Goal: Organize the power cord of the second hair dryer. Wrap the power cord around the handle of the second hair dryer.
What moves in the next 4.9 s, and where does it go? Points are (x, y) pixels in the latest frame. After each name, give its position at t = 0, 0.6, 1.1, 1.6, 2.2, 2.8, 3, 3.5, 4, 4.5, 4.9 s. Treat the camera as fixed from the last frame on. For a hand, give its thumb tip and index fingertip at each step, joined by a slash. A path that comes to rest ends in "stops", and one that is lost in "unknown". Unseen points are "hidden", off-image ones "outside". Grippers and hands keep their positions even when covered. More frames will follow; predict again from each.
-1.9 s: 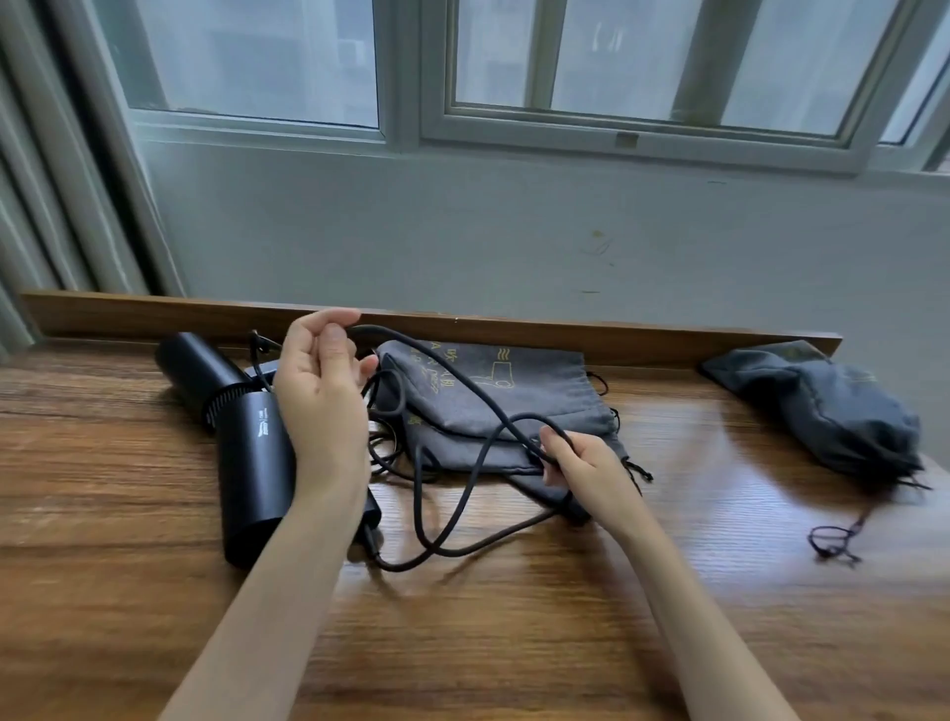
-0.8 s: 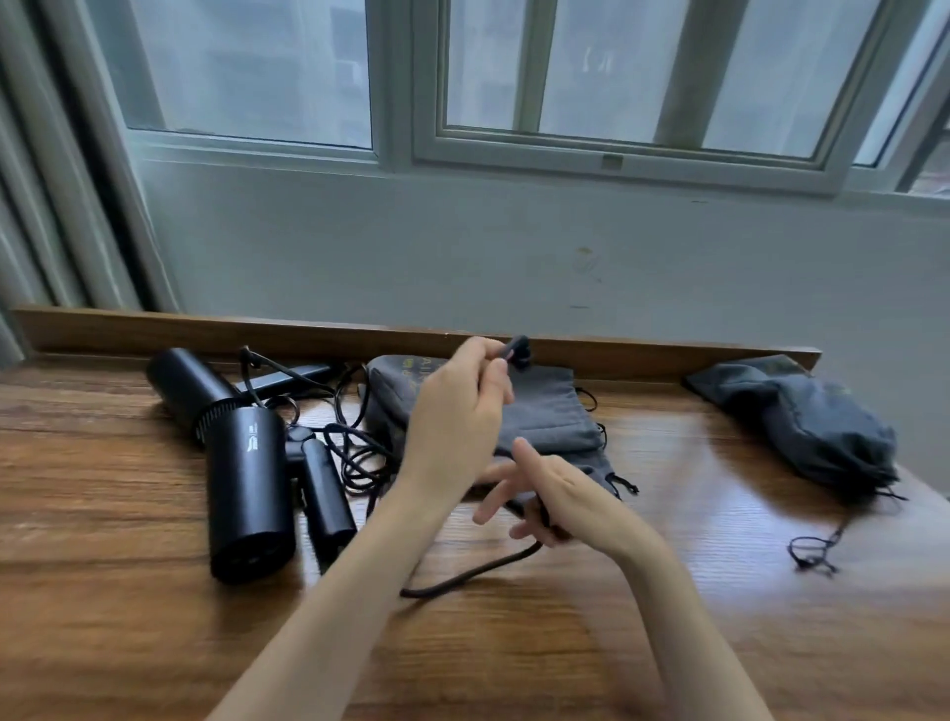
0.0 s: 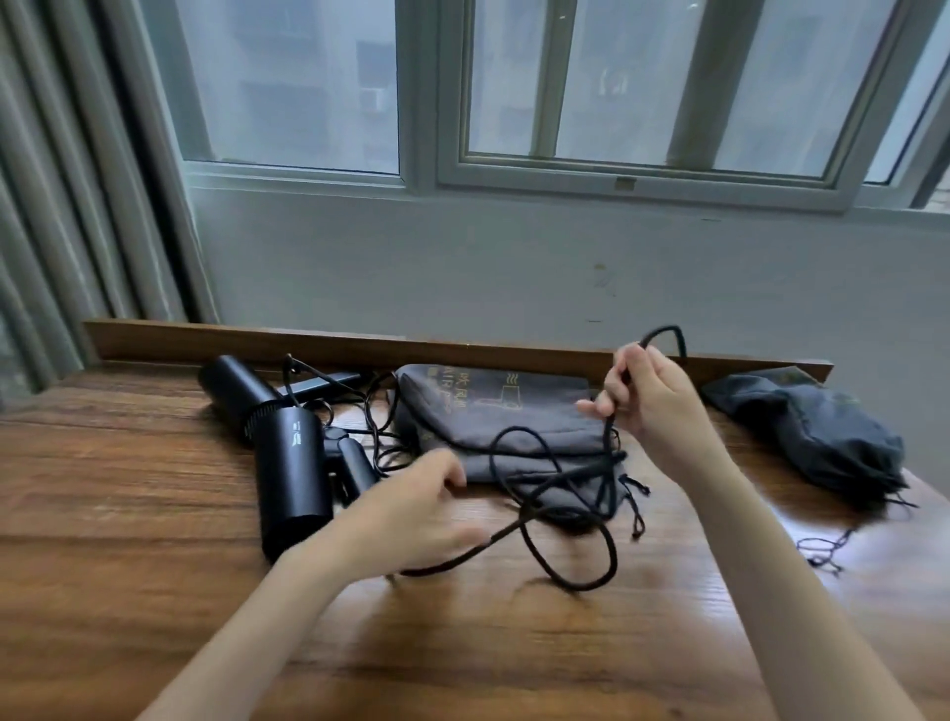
black folding hair dryer: (298, 480) (298, 480) (298, 480) (298, 480) (298, 480) (298, 480) (299, 488) (381, 483) (445, 506) (440, 487) (454, 451)
black power cord: (557, 491) (539, 492) (535, 462) (531, 471) (613, 469) (624, 492) (629, 500) (626, 551) (657, 490) (671, 486) (639, 504)
left hand: (490, 525)/(466, 491) (365, 450)/(374, 430) (433, 435)/(462, 448) (400, 417)/(417, 429) (438, 430)/(452, 447) (339, 454)/(385, 431) (244, 496)/(320, 435) (371, 538)/(402, 450) (458, 523)/(462, 461) (451, 522)/(450, 462) (453, 461)/(479, 441)
right hand: (626, 343)/(614, 367) (751, 395)/(734, 393) (520, 479)/(506, 414) (500, 510)/(508, 540) (707, 466)/(750, 513) (486, 491)/(479, 490) (474, 520)/(467, 514) (545, 388)/(518, 396) (505, 449)/(501, 410) (572, 398)/(546, 376) (499, 496)/(487, 494)

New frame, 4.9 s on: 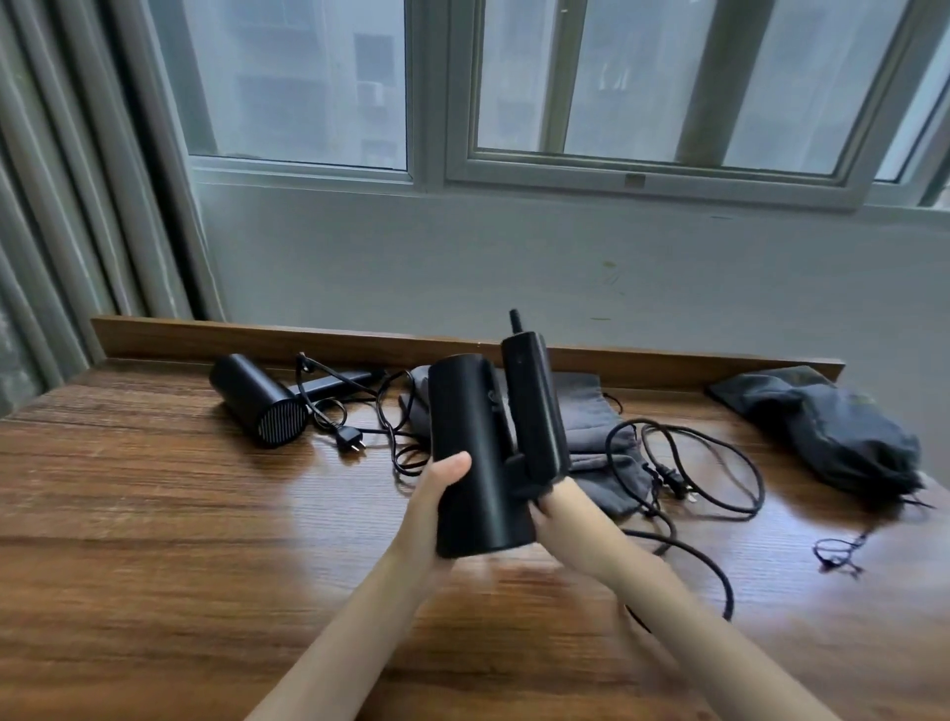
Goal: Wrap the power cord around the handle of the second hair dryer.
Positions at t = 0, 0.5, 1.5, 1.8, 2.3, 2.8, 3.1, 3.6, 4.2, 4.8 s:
black folding hair dryer: (481, 453) (474, 471) (424, 415) (461, 464) (461, 519) (452, 442) (495, 514) (462, 443) (449, 464) (451, 536)
black power cord: (661, 505) (644, 413) (704, 534) (546, 500) (716, 459) (708, 528) (647, 463) (547, 502) (537, 504) (538, 448)
left hand: (479, 464)/(500, 442) (487, 497)/(476, 432) (450, 431)/(415, 388) (481, 488)/(463, 415) (437, 523)/(494, 504) (480, 458)/(435, 389) (510, 542)/(514, 457) (472, 465)/(476, 419) (481, 491)/(435, 410) (441, 552)/(497, 501)
right hand: (519, 497)/(507, 495) (537, 510)/(566, 498) (518, 530)/(511, 523) (551, 499)/(563, 493) (566, 447)/(563, 458) (559, 524)/(552, 525) (612, 484)/(622, 474) (534, 519)/(531, 540) (544, 455)/(558, 468) (563, 425)/(561, 452)

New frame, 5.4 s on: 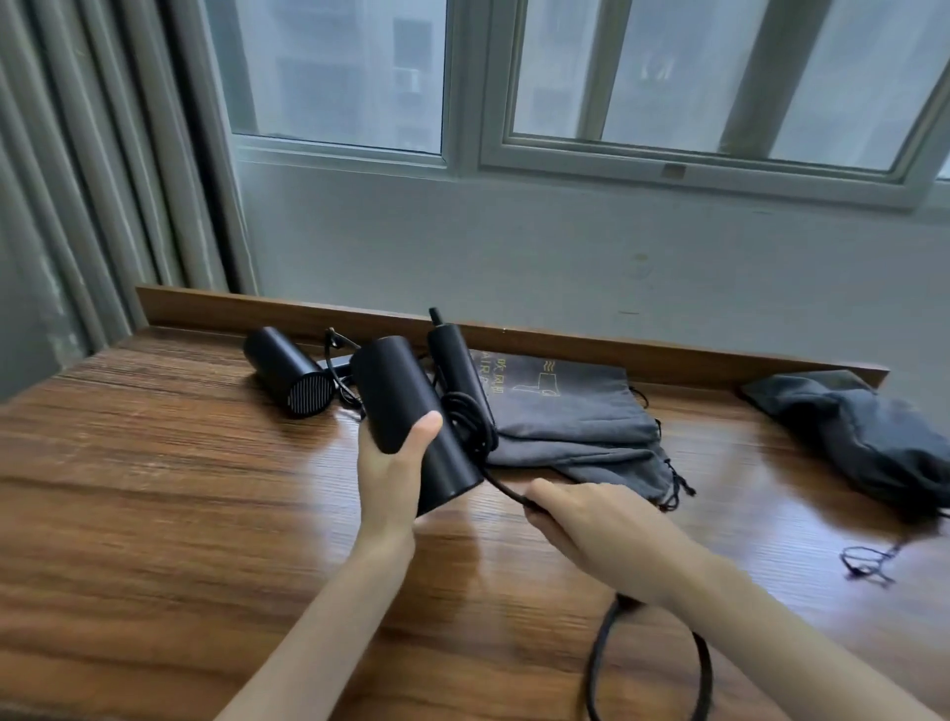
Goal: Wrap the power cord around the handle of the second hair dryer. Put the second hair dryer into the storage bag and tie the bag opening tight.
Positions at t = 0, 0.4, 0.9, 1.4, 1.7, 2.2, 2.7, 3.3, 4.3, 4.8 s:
black folding hair dryer: (416, 416) (504, 444) (522, 520) (435, 380) (443, 407) (510, 455) (485, 463) (457, 416) (667, 384) (613, 389)
black power cord: (482, 453) (562, 495) (556, 578) (497, 394) (496, 435) (530, 512) (521, 511) (514, 425) (715, 390) (660, 386)
grey drawstring bag with gold print: (557, 404) (557, 404) (557, 404) (557, 404) (557, 404) (557, 404) (557, 404) (557, 404) (536, 383) (489, 394)
left hand: (440, 414)/(406, 395) (522, 502)/(506, 389) (522, 569)/(558, 461) (456, 393)/(426, 352) (481, 428)/(422, 364) (514, 504)/(508, 396) (479, 504)/(523, 438) (495, 437)/(446, 384) (559, 426)/(567, 416) (419, 405)/(421, 414)
right hand: (524, 507)/(528, 503) (574, 474)/(571, 472) (606, 409)/(615, 407) (502, 493)/(523, 501) (529, 497)/(528, 489) (610, 407)/(606, 401) (589, 436)/(579, 456) (476, 500)/(488, 440) (664, 420)/(676, 408) (614, 426)/(634, 405)

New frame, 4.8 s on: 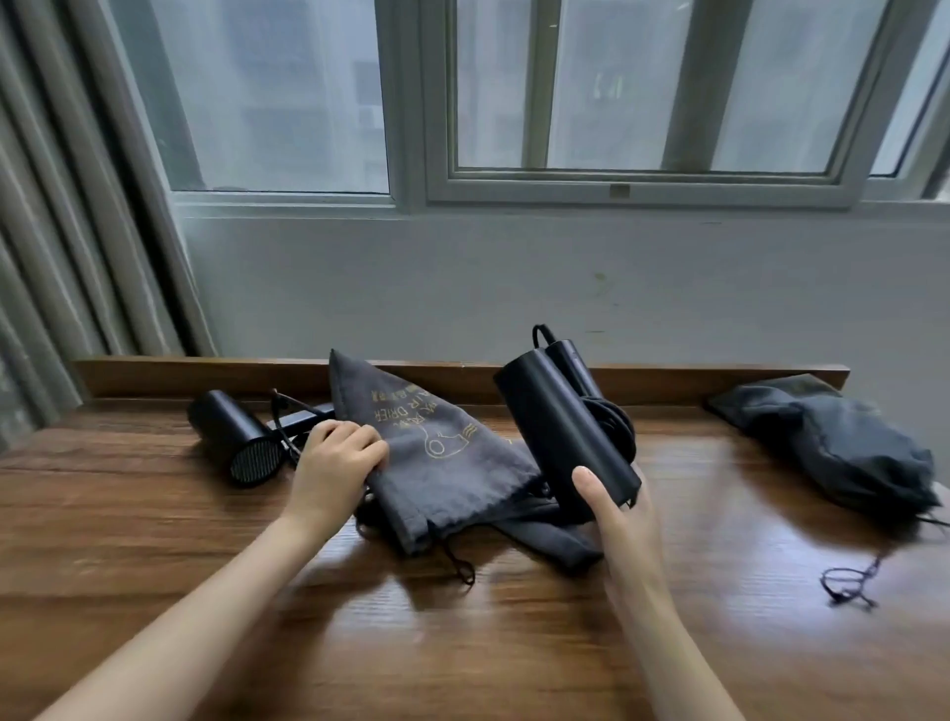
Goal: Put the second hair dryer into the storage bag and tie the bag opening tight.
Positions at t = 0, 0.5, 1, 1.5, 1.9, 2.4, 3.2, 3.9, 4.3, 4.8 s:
black folding hair dryer: (564, 431) (529, 453) (567, 532) (574, 597) (583, 567) (572, 568) (565, 543) hidden hidden hidden
black power cord: (612, 424) (576, 440) (611, 493) (605, 544) (622, 530) (609, 532) (585, 501) hidden hidden hidden
grey drawstring bag with gold print: (430, 453) (410, 468) (410, 477) (409, 476) (405, 515) (390, 513) (403, 522) (495, 518) (488, 537) (508, 533)
left hand: (367, 466)/(372, 473) (488, 546)/(476, 514) (452, 479)/(446, 489) (439, 447)/(428, 439) (414, 538)/(443, 549) (417, 498)/(435, 522) (482, 534)/(513, 502) (462, 536)/(503, 513) (453, 558)/(439, 556) (469, 580)/(463, 519)
right hand: (567, 472)/(589, 444) (541, 501)/(559, 464) (607, 588)/(609, 512) (629, 647)/(610, 571) (632, 617)/(628, 561) (612, 624)/(620, 551) (567, 546)/(577, 522) (516, 521)/(533, 493) (609, 583)/(612, 569) (634, 601)/(639, 608)

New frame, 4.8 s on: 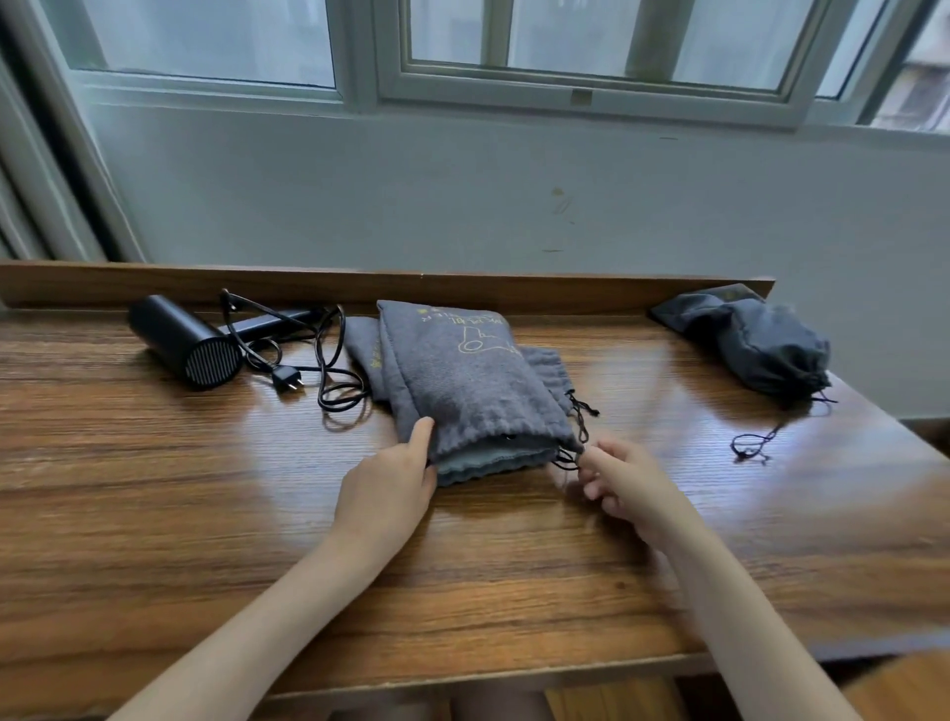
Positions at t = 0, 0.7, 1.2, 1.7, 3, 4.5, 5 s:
grey drawstring bag with gold print: (472, 387) (471, 368) (459, 352) stops
left hand: (434, 454)/(427, 403) (431, 431)/(417, 418) (376, 351)/(398, 377) (274, 374)/(280, 401) (449, 402)/(468, 424) (473, 465)/(483, 494) (476, 458)/(463, 468)
right hand: (579, 463)/(583, 465) (576, 459)/(565, 475) (591, 366)/(579, 378) (659, 416)/(681, 417) (507, 406)/(509, 437) (499, 420)/(492, 413) (472, 454)/(456, 452)

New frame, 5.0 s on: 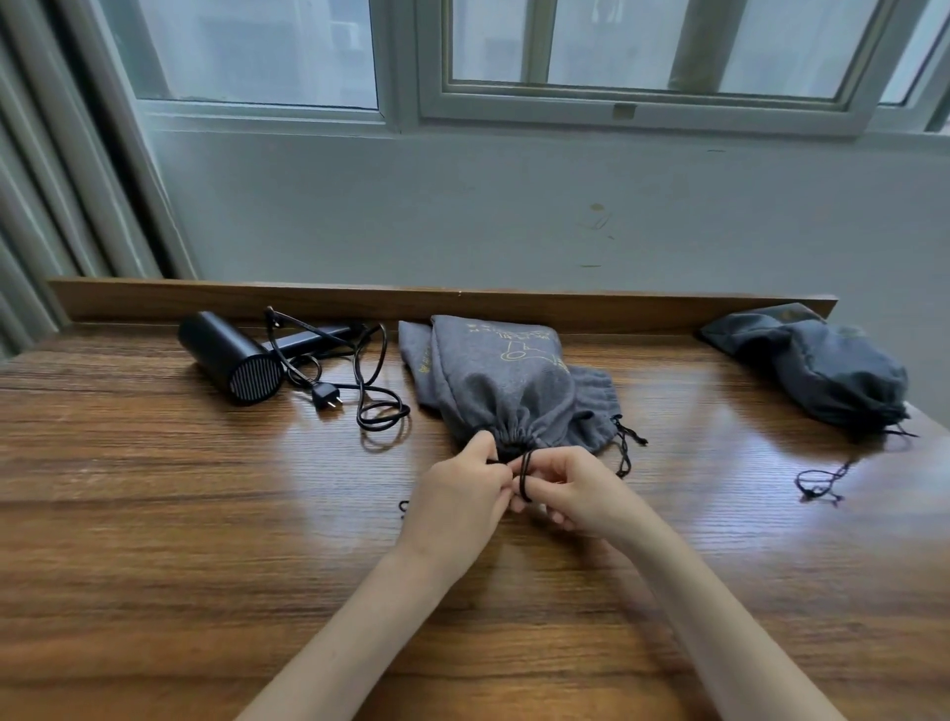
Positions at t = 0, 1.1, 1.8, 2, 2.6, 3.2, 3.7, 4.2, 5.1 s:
left hand: (518, 488)/(504, 498) (449, 436)/(414, 467) (528, 473)/(500, 463) (510, 455)/(518, 477) (515, 485)/(534, 481) (527, 467)/(516, 487) (515, 479)/(518, 471) (512, 467)/(523, 481) (534, 474)/(532, 480)
right hand: (513, 482)/(496, 481) (586, 439)/(606, 455) (530, 463)/(532, 474) (542, 450)/(532, 470) (545, 455)/(541, 455) (545, 442)/(539, 445) (548, 450)/(537, 450) stops

